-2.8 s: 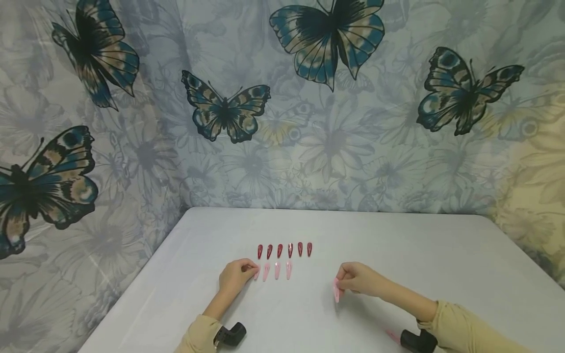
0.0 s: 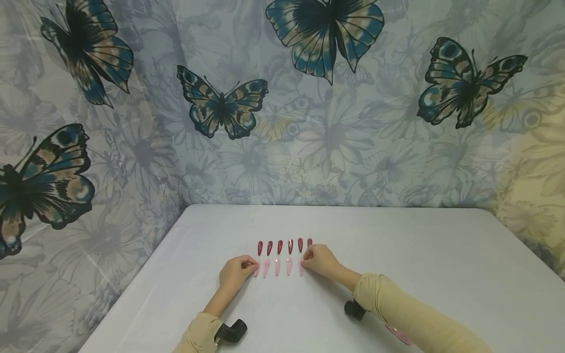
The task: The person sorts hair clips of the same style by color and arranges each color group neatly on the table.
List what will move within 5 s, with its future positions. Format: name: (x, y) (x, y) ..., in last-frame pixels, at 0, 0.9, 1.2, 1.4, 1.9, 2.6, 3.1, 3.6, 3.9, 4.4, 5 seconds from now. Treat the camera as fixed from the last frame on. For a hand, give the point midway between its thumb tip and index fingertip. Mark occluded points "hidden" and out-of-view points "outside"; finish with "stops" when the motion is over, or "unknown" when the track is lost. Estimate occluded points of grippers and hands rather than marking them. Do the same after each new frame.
right hand: (311, 264) (339, 255) (366, 268) (385, 287) (411, 325) (417, 344) (417, 339) (413, 330) (411, 329) (404, 320) (407, 320)

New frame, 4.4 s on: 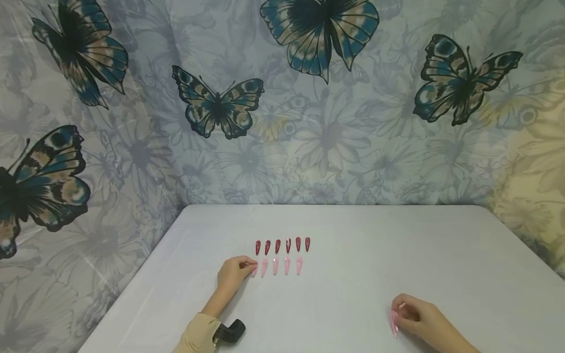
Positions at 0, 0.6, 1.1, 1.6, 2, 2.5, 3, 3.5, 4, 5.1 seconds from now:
pink hair clip: (394, 324) (396, 323) (389, 317) (363, 288) (339, 273) (317, 266) (311, 266) stops
right hand: (401, 318) (404, 318) (396, 310) (370, 284) (347, 269) (326, 262) (320, 262) stops

